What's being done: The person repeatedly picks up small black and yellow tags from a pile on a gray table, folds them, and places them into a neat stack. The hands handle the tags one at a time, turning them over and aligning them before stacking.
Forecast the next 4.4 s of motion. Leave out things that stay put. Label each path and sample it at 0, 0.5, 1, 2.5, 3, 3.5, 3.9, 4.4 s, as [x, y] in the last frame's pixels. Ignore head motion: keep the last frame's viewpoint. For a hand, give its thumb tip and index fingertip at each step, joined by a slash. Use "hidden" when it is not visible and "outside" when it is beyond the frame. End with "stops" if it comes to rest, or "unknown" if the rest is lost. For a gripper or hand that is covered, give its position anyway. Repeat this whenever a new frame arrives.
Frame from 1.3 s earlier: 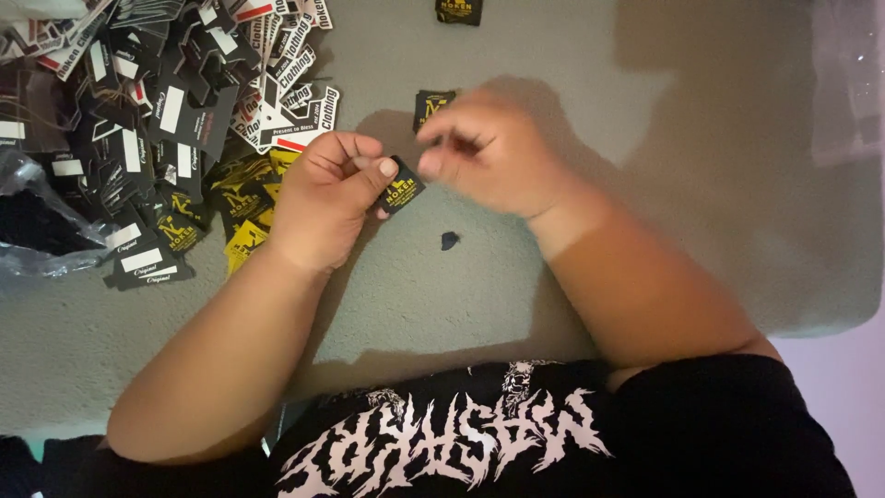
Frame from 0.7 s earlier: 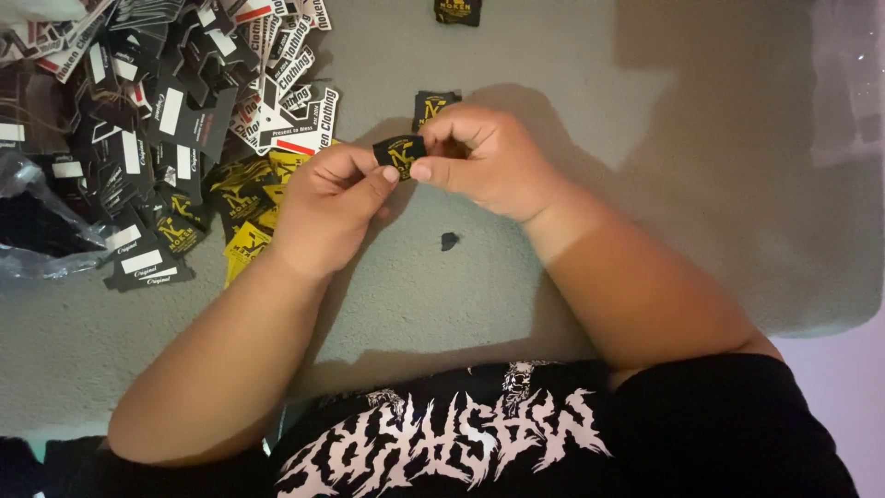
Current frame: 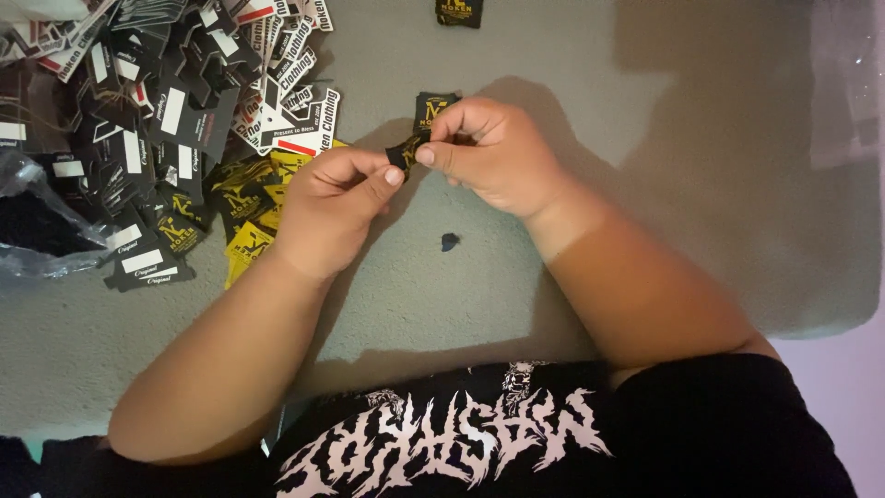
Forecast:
black tag with yellow logo: [407, 152] [403, 146] [428, 111] hidden hidden hidden hidden hidden
black tag with yellow logo: hidden hidden [381, 140] [441, 107] stops
bunch of black and yellow tags: hidden hidden hidden hidden hidden [339, 177] [378, 182] [377, 173]
left hand: [396, 168]/[397, 170] [390, 162]/[393, 166] [365, 154]/[364, 164] [322, 209]/[279, 205] [283, 202]/[273, 203] [311, 166]/[330, 161] [367, 174]/[366, 171] [397, 186]/[381, 150]
right hand: [420, 153]/[434, 147] [416, 157]/[421, 148] [448, 112]/[451, 125] [532, 240]/[569, 281] unknown

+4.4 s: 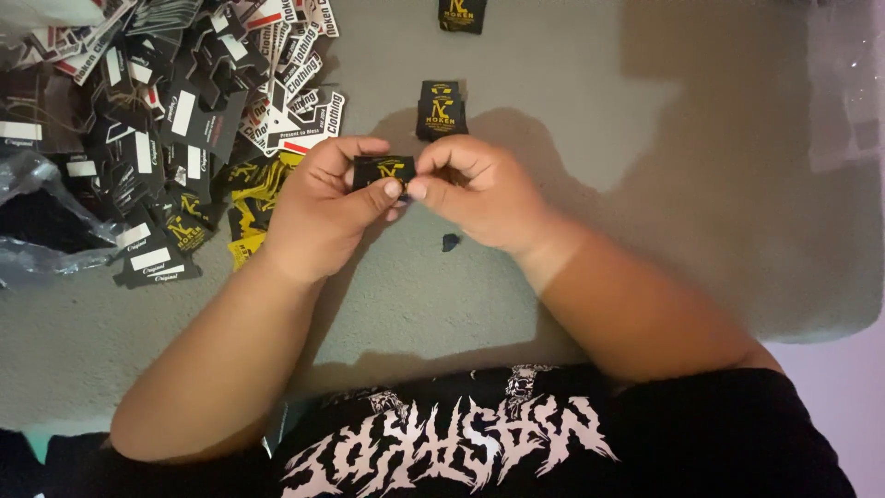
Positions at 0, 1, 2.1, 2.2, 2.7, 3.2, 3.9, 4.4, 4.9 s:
bunch of black and yellow tags: [382, 174] [358, 154] [372, 160] [367, 154] [374, 161] [371, 166] [363, 149] [351, 143] [339, 154]
black tag with yellow logo: hidden hidden [396, 163] [400, 158] [438, 113] [438, 115] hidden hidden hidden
black tag with yellow logo: hidden hidden hidden hidden hidden [399, 170] [436, 114] hidden hidden
stack of black and yellow tags: [442, 111] [442, 111] [442, 111] [442, 111] [442, 111] [442, 111] [442, 111] [439, 117] [441, 134]
white Noken Clothing hang tag: [308, 126] [308, 126] [308, 126] [308, 126] [308, 126] [308, 126] [308, 126] [308, 126] [319, 108]
left hand: [401, 187]/[386, 152] [366, 155]/[349, 139] [370, 158]/[375, 154] [363, 154]/[368, 149] [372, 160]/[358, 151] [389, 177]/[373, 156] [369, 156]/[363, 159] [353, 148]/[351, 155] [343, 165]/[306, 116]
right hand: [409, 191]/[419, 181] [447, 109]/[450, 85] [417, 160]/[423, 156] [421, 158]/[428, 155] [454, 100]/[449, 86] [409, 175]/[418, 169] [452, 121]/[442, 118] [423, 160]/[428, 76] [432, 155]/[438, 113]

